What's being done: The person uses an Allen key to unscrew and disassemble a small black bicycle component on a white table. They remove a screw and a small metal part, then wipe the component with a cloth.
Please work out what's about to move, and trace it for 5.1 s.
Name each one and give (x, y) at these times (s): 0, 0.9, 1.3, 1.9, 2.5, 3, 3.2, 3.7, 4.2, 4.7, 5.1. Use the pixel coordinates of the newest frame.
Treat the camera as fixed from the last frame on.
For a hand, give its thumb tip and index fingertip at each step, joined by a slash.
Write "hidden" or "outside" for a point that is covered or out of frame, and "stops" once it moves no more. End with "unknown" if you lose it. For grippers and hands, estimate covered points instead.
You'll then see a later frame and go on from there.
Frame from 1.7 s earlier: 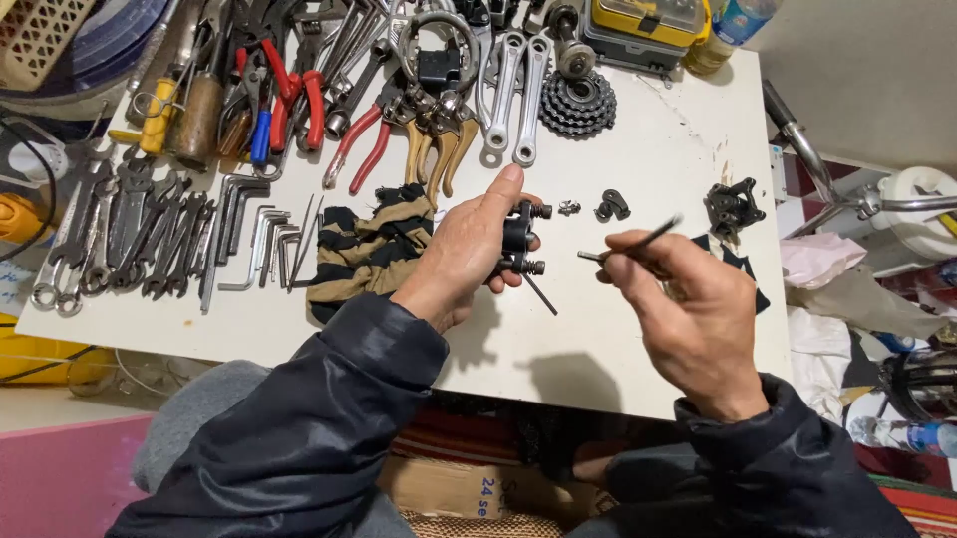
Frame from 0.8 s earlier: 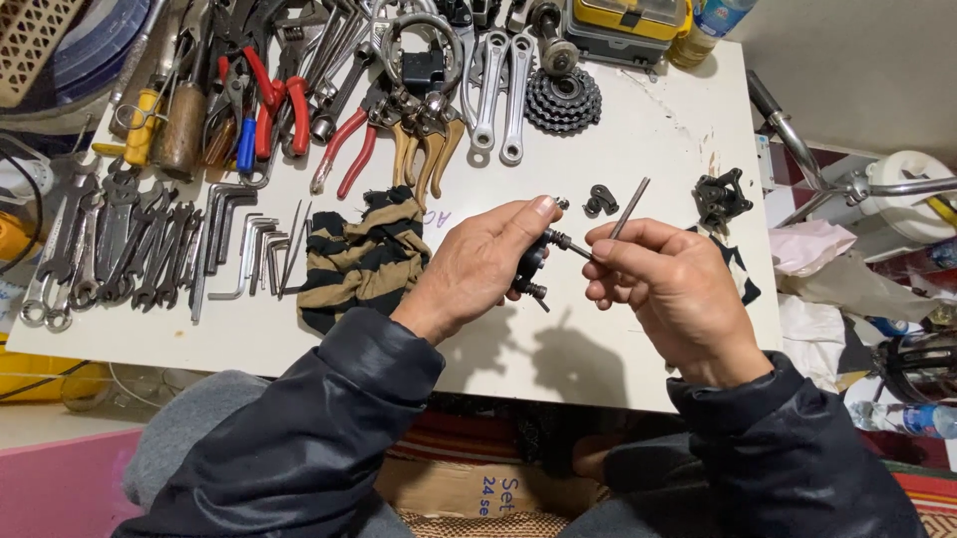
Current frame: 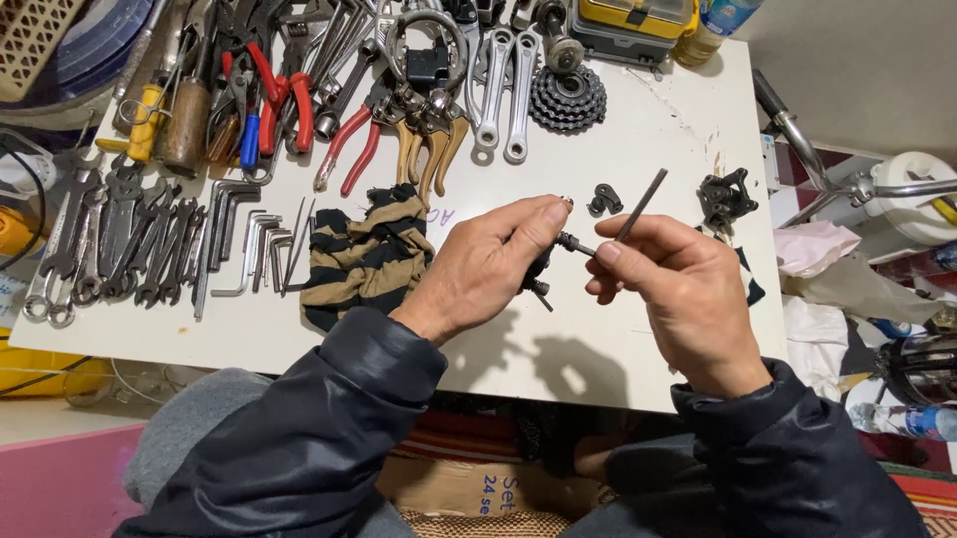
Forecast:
black bicycle brake caliper: (538, 263) (512, 244) (510, 245) (527, 269) (528, 257) (521, 252) (525, 259) (536, 274) (533, 268) stops
large silver Allen key: (631, 220) (572, 261) (571, 255) (615, 239) (589, 274) (578, 271) (585, 267) (617, 259) (590, 288) (601, 268) (617, 251)
left hand: (553, 202)/(563, 209) (520, 173)/(535, 225) (517, 170)/(535, 214) (543, 197)/(565, 249) (531, 181)/(529, 234) (520, 175)/(529, 232) (529, 187)/(532, 236) (549, 203)/(534, 255) (541, 194)/(532, 253) (541, 190)/(543, 246) (542, 191)/(534, 244)
right hand: (601, 249)/(600, 225) (554, 318)/(578, 271) (553, 296)/(559, 290) (640, 205)/(642, 180) (566, 317)/(586, 309) (555, 306)/(581, 284) (571, 291)/(568, 301) (648, 214)/(645, 192) (557, 335)/(564, 333) (599, 285)/(604, 263) (657, 219)/(661, 201)

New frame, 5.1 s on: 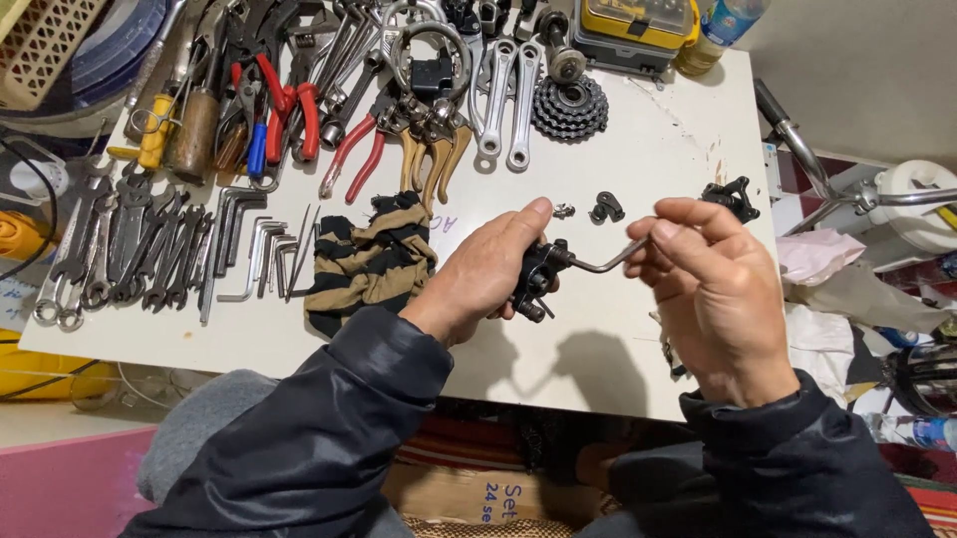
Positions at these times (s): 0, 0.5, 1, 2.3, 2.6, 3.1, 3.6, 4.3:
black bicycle brake caliper: (537, 273) (546, 275) (565, 276) (746, 198) (739, 186) (724, 182) (685, 191) (625, 223)
large silver Allen key: (619, 259) (604, 262) (620, 262) (826, 205) (821, 193) (803, 187) (760, 189) (714, 167)
black U-shaped mounting bracket: hidden hidden hidden (545, 186) (551, 181) (565, 184) (557, 194) (557, 194)
left hand: (544, 199)/(536, 251) (544, 202)/(575, 249) (573, 217)/(596, 244) (550, 190)/(543, 183) (547, 177)/(546, 176) (559, 173)/(564, 172) (600, 149)/(595, 189) (625, 222)/(617, 204)
right hand: (659, 228)/(662, 210) (623, 244)/(621, 211) (573, 285)/(579, 236) (751, 199)/(792, 167) (746, 189)/(788, 154) (730, 184)/(769, 152) (692, 199)/(732, 157) (630, 247)/(661, 173)

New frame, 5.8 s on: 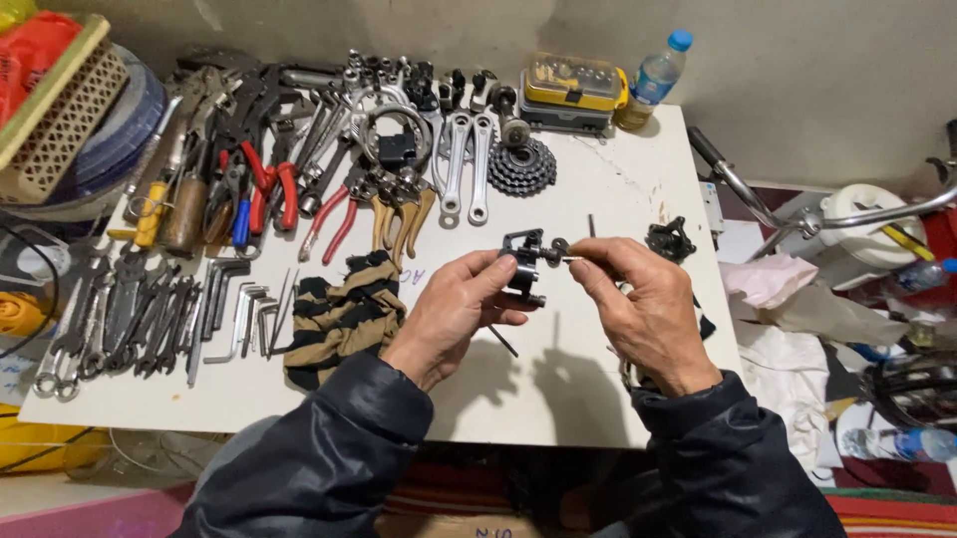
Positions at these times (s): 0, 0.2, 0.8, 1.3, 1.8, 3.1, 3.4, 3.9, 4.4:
black bicycle brake caliper: (522, 275) (523, 278) (487, 271) (477, 264) (470, 258) (493, 271) (492, 280) (487, 282) (484, 294)
large silver Allen key: (592, 233) (600, 233) (567, 291) (562, 308) (557, 322) (542, 324) (523, 333) (511, 288) (504, 285)
left hand: (513, 252)/(526, 259) (516, 260)/(525, 264) (480, 258)/(487, 274) (472, 257)/(472, 251) (466, 241)/(469, 247) (506, 261)/(494, 257) (473, 235)/(476, 268) (459, 227)/(467, 263) (481, 239)/(495, 282)
right hand: (577, 259)/(568, 252) (589, 269)/(580, 265) (572, 287)/(567, 281) (540, 324)/(536, 326) (541, 284)/(537, 288) (528, 265)/(527, 262) (519, 271)/(510, 278) (514, 291)/(494, 300) (510, 295)/(498, 309)

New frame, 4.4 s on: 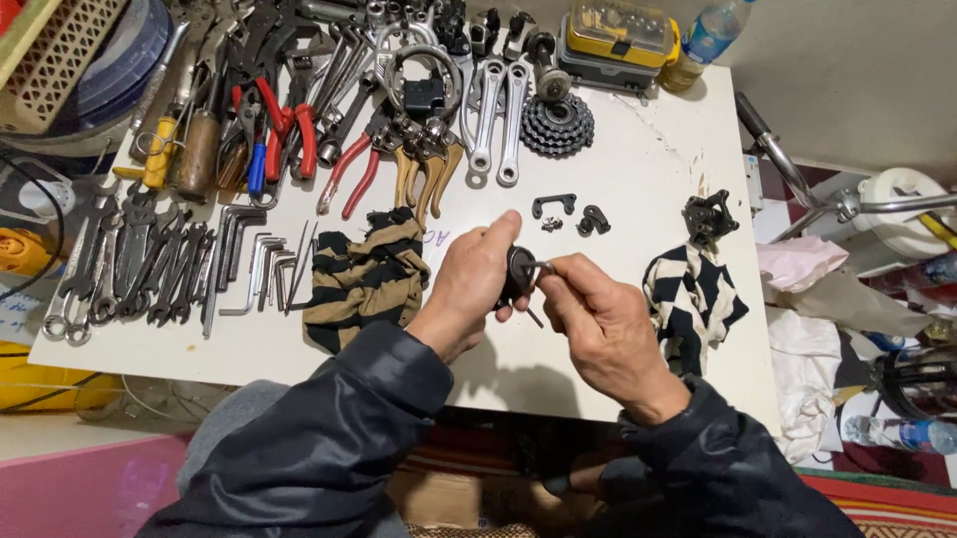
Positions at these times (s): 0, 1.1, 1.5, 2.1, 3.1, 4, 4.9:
black bicycle brake caliper: (516, 273) (520, 272) (520, 261) (493, 330) (523, 277) (520, 310) (534, 308)
large silver Allen key: (540, 266) (562, 291) (555, 307) (522, 337) (553, 336) (562, 312) (568, 342)
left hand: (516, 214)/(528, 261) (518, 201)/(525, 251) (509, 201)/(512, 241) (531, 295)/(513, 337) (527, 229)/(512, 254) (536, 254)/(537, 309) (544, 245)/(541, 319)
right hand: (546, 277)/(532, 291) (557, 277)/(543, 273) (553, 279)/(541, 280) (550, 326)/(527, 335) (564, 292)/(536, 312) (565, 319)/(557, 328) (566, 321)/(552, 347)

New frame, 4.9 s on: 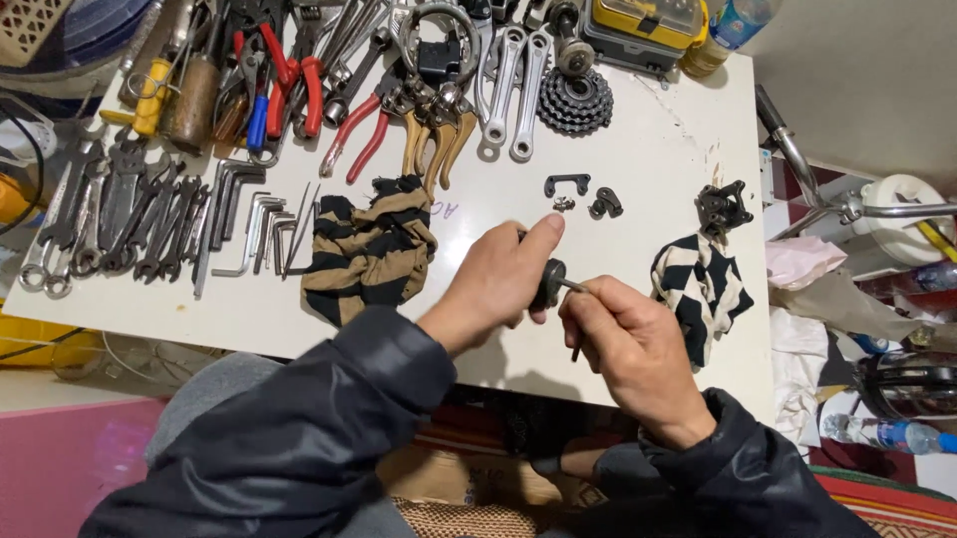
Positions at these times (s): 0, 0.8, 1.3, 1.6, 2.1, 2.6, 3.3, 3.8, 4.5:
black bicycle brake caliper: (547, 282) (546, 279) (545, 261) (550, 267) (527, 281) (541, 261) (543, 266) (542, 264) (539, 298)
large silver Allen key: (579, 320) (580, 320) (574, 325) (575, 322) (580, 278) (575, 321) (570, 328) (574, 321) (577, 296)
left hand: (562, 218)/(553, 295) (552, 210)/(547, 261) (561, 211)/(533, 240) (557, 204)/(538, 245) (546, 217)/(546, 273) (544, 195)/(532, 233) (556, 207)/(535, 241) (549, 204)/(533, 244) (563, 243)/(563, 300)
right hand: (578, 298)/(562, 323) (592, 276)/(567, 302) (583, 275)/(558, 298) (583, 285)/(562, 310) (580, 282)/(573, 284) (581, 271)/(554, 296) (573, 279)/(550, 302) (583, 269)/(557, 296) (570, 302)/(575, 299)

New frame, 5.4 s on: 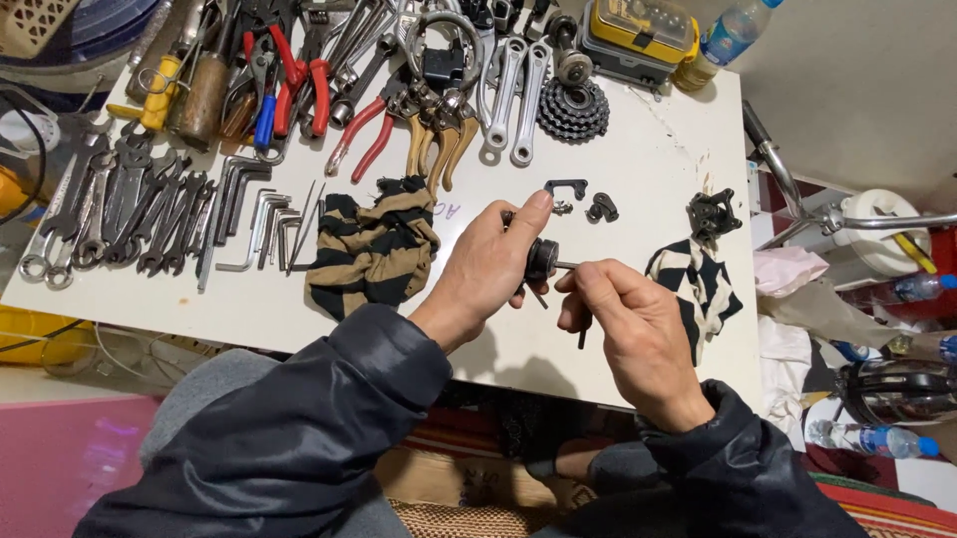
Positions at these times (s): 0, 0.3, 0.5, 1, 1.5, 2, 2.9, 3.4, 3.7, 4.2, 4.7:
black bicycle brake caliper: (538, 259) (541, 251) (541, 259) (534, 284) (543, 265) (533, 255) (537, 282) (544, 268) (533, 291) (534, 286) (545, 274)
large silver Allen key: (582, 302) (578, 310) (575, 309) (587, 281) (583, 317) (578, 325) (585, 281) (572, 325) (569, 288) (567, 287) (582, 321)
left hand: (543, 187)/(537, 238) (564, 206)/(533, 229) (552, 203)/(534, 239) (558, 230)/(554, 277) (555, 213)/(538, 244) (572, 232)/(533, 234) (557, 224)/(549, 269) (563, 215)/(535, 241) (556, 232)/(547, 290) (560, 224)/(549, 275) (576, 231)/(544, 244)
right hand: (584, 264)/(555, 289) (590, 260)/(556, 283) (582, 265)/(556, 294) (590, 289)/(585, 297) (585, 272)/(562, 302) (580, 271)/(552, 300) (590, 283)/(578, 290) (576, 273)/(552, 305) (573, 291)/(564, 294) (578, 288)/(573, 285) (584, 278)/(567, 302)

